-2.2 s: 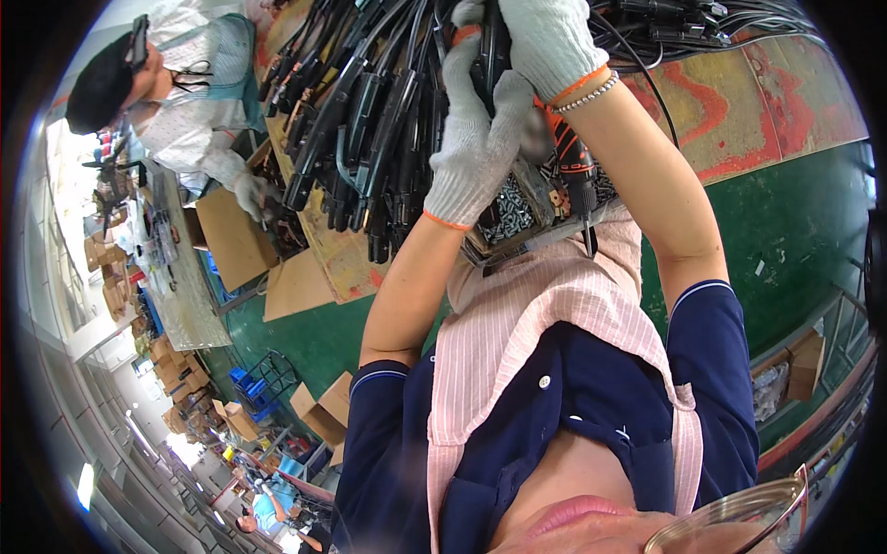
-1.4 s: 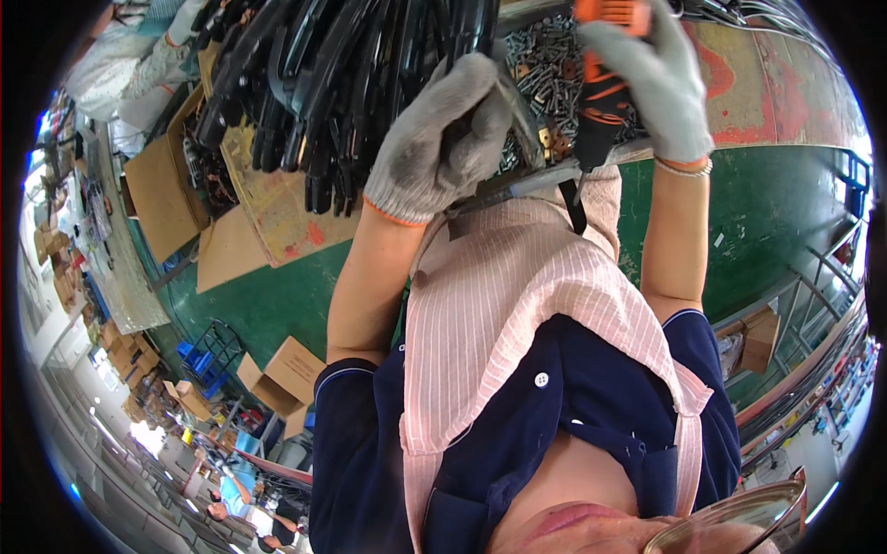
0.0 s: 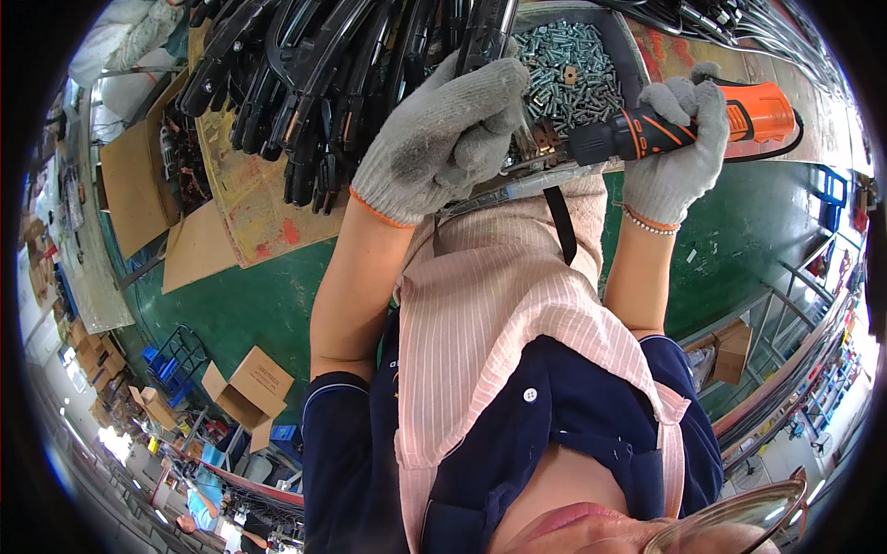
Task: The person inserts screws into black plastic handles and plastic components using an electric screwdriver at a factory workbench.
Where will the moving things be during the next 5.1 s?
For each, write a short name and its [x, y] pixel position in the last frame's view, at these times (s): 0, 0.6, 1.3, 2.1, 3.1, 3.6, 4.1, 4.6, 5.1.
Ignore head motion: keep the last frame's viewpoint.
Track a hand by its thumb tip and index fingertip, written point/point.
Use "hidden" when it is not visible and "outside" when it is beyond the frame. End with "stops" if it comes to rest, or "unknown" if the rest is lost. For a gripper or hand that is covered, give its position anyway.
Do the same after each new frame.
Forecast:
orange and black electric screwdriver: [679, 122] [679, 116] [713, 116] [754, 198] [759, 144] [762, 92] [764, 98] [733, 109] [735, 114]
black plastic handle with cable: [485, 42] [478, 58] [523, 65] [534, 65] [536, 51] [529, 62] [531, 63] stops
small silver screw: hidden [508, 165] [521, 134] [541, 137] hidden hidden hidden hidden hidden
left hand: [519, 68]/[514, 105] [438, 30]/[517, 52] [463, 55]/[543, 79] [484, 57]/[555, 114] [549, 86]/[515, 76] [562, 128]/[537, 94] [572, 138]/[528, 99] [574, 132]/[539, 91] [577, 132]/[533, 85]
right hand: [713, 93]/[707, 76] [701, 83]/[696, 65] [764, 101]/[755, 95] [793, 200]/[817, 156] [776, 158]/[820, 107] [773, 95]/[794, 83] [779, 93]/[787, 85] [779, 103]/[773, 89] [777, 114]/[773, 95]

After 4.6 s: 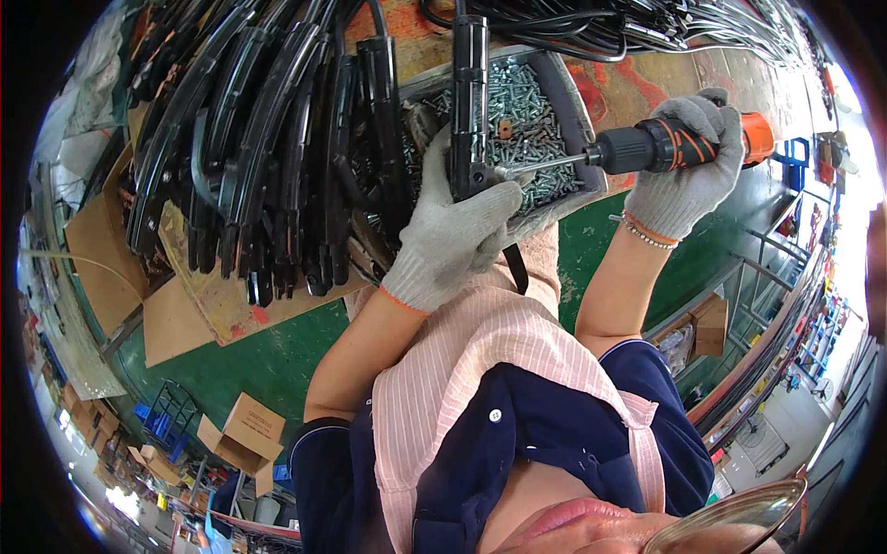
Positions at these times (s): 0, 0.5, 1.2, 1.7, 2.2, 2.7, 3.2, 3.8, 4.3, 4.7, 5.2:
orange and black electric screwdriver: [686, 143] [688, 162] [701, 220] [702, 210] [814, 234] [521, 75] [516, 81] stops
black plastic handle with cable: [470, 108] [473, 106] [498, 107] [499, 106] [506, 67] [231, 69] hidden hidden hidden hidden hidden
black plastic handle with cable: hidden hidden hidden hidden hidden hidden outside outside outside [267, 30] [452, 29]
small silver screw: [500, 173] [483, 174] [473, 176] [472, 170] hidden hidden hidden hidden hidden hidden hidden
left hand: [516, 190]/[478, 141] [520, 189]/[472, 134] [532, 197]/[479, 142] [529, 191]/[470, 139] [516, 209]/[465, 115] [207, 199]/[182, 141] [188, 131]/[189, 117] [166, 163]/[158, 152] [106, 126]/[114, 74] [208, 17]/outside outside/[378, 0]
right hand: [738, 122]/[732, 107] [736, 148]/[733, 123] [755, 235]/[804, 157] [722, 203]/[807, 122] [818, 194]/[828, 143] [514, 98]/[556, 27] outside outside outside [337, 42]/outside outside

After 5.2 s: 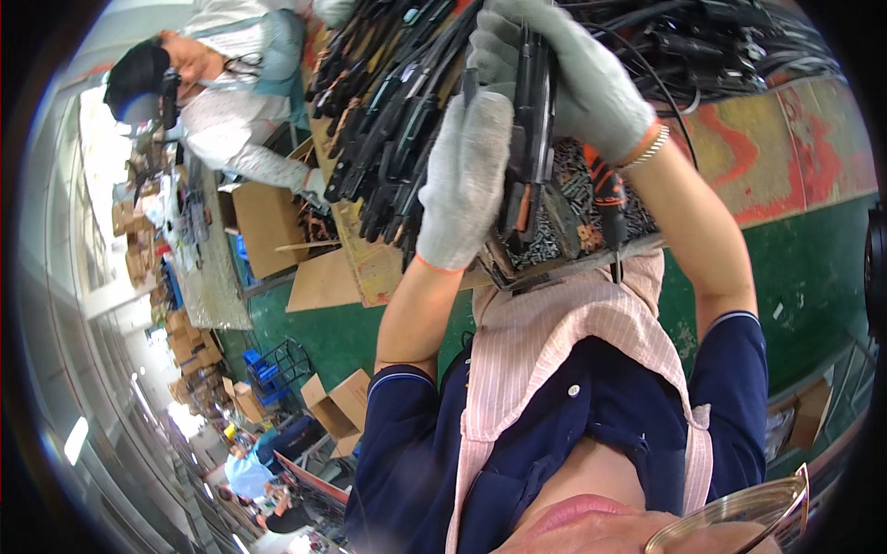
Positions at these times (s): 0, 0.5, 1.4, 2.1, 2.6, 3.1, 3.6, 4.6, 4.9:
orange and black electric screwdriver: [606, 187] [606, 187] [600, 186] [625, 233] [596, 232] [683, 229] [710, 238] [719, 318] [700, 295]
black plastic handle with cable: [532, 118] [541, 122] [490, 192] [493, 192] [503, 187] [496, 185] [548, 186] [582, 161] [579, 162]
small silver screw: hidden hidden hidden hidden hidden [558, 248] [577, 261] [578, 247] [566, 245]
left hand: [487, 108]/[492, 94] [522, 109]/[518, 72] [512, 222]/[526, 210] [497, 218]/[522, 211] [499, 217]/[521, 201] [513, 215]/[529, 197] [500, 193]/[567, 209] [568, 185]/[586, 176] [553, 190]/[598, 223]
right hand: outside/[510, 6] outside [612, 144]/[633, 100] [681, 219]/[661, 212] [623, 214]/[622, 205] [748, 204]/[744, 199] [778, 218]/[770, 188] [736, 338]/[801, 314] [708, 288]/[775, 247]

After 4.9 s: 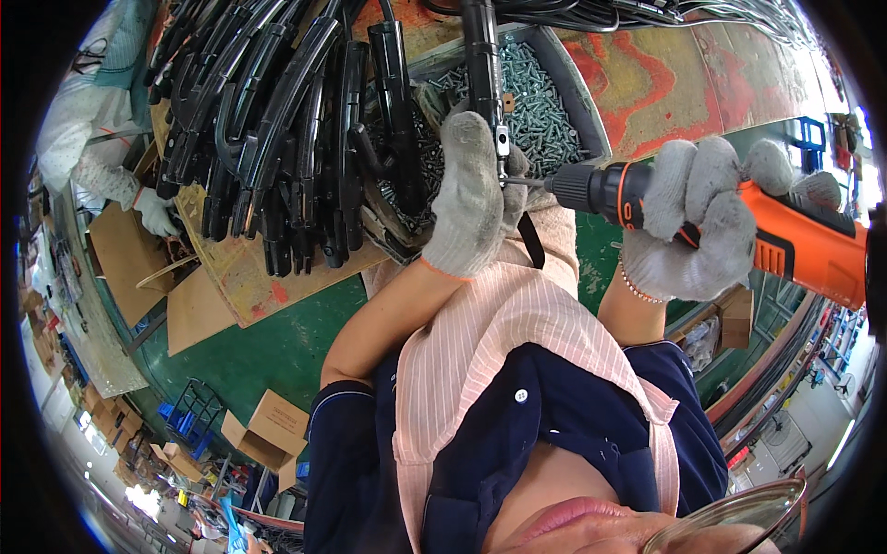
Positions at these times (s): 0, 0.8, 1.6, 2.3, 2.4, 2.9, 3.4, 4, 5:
orange and black electric screwdriver: [721, 219] [712, 118] [731, 124] [697, 114] [695, 111] [689, 109] [697, 117] [719, 159] [696, 99]
black plastic handle with cable: [485, 83] [455, 85] [465, 85] [471, 76] [470, 76] [472, 80] [471, 79] [474, 82] [482, 78]
small silver screw: hidden hidden [537, 115] [491, 142] [488, 139] [490, 147] [490, 147] [488, 133] hidden
left hand: [455, 118]/[511, 158] [507, 154]/[463, 120] [518, 157]/[476, 117] [520, 159]/[486, 112] [523, 158]/[490, 111] [522, 165]/[477, 114] [520, 165]/[488, 115] [525, 159]/[478, 109] [531, 155]/[483, 114]
right hand: [730, 209]/[796, 159] [715, 107]/[736, 77] [779, 119]/[788, 93] [748, 98]/[743, 72] [749, 100]/[745, 72] [740, 93]/[739, 69] [747, 106]/[748, 76] [758, 156]/[799, 127] [686, 86]/[742, 39]

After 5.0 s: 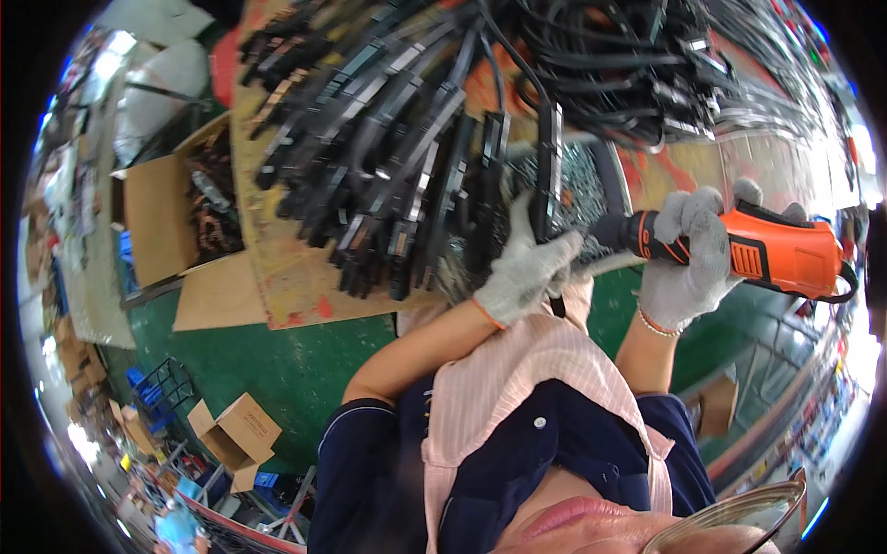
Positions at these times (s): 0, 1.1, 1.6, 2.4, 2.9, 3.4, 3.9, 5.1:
orange and black electric screwdriver: [721, 242] [582, 160] stops
pile of black plastic handles with cables: [381, 173] [381, 173] [381, 173] [381, 173] [381, 173] [381, 173] [381, 173] [388, 194]
left hand: [577, 244]/[540, 196] [272, 121]/[282, 99] [258, 75]/[273, 65] [252, 89]/[253, 82] [269, 64]/[256, 49] [369, 84]/[383, 16] [404, 26]/outside [301, 22]/[340, 63]
right hand: [715, 226]/[763, 188] [478, 14]/outside [427, 27]/[407, 8] [400, 26]/[399, 1] [387, 53]/[367, 17] [472, 29]/outside [500, 41]/outside [471, 133]/[439, 95]

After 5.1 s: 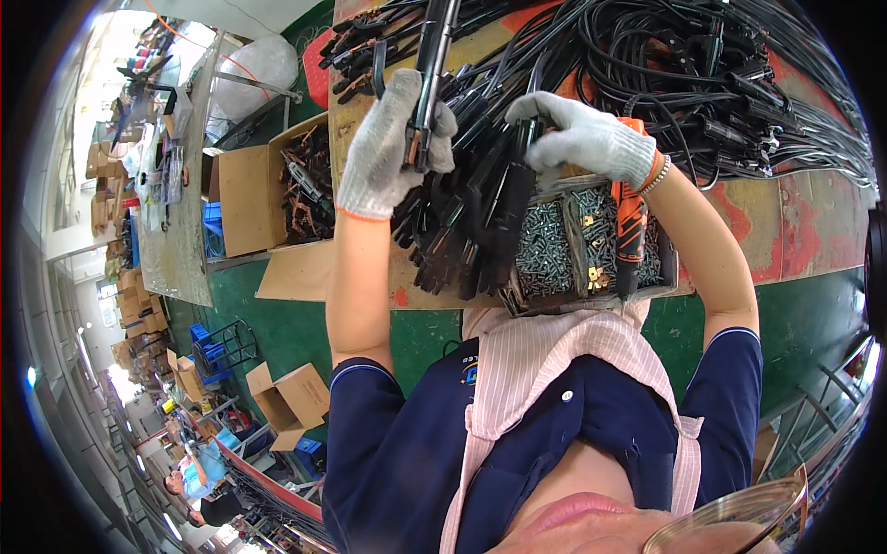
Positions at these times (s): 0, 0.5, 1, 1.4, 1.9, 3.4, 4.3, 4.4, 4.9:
orange and black electric screwdriver: [631, 208] [631, 208] [631, 208] [631, 208] [631, 208] [632, 210] [661, 267] [659, 264] [640, 266]
black plastic handle with cable: [431, 76] [376, 71] [357, 47] [343, 42] [530, 229] [552, 230] [515, 238] [517, 236] [518, 230]
pile of black plastic handles with cables: [471, 208] [452, 190] [426, 183] [424, 178] [437, 199] stops
left hand: [404, 71]/[436, 104] [377, 79]/[394, 97] [367, 72]/[377, 84] [369, 60]/[359, 75] [540, 152]/[584, 191] [553, 228]/[551, 215] [530, 225]/[553, 200] [533, 226]/[549, 211] [518, 226]/[520, 250]
right hand: [540, 165]/[518, 129] [463, 148]/[465, 105] [463, 221]/[403, 154] [455, 227]/[422, 160] [624, 119]/[584, 99] [625, 202]/[659, 152] [675, 249]/[674, 258] [672, 247]/[668, 253] [641, 260]/[632, 260]

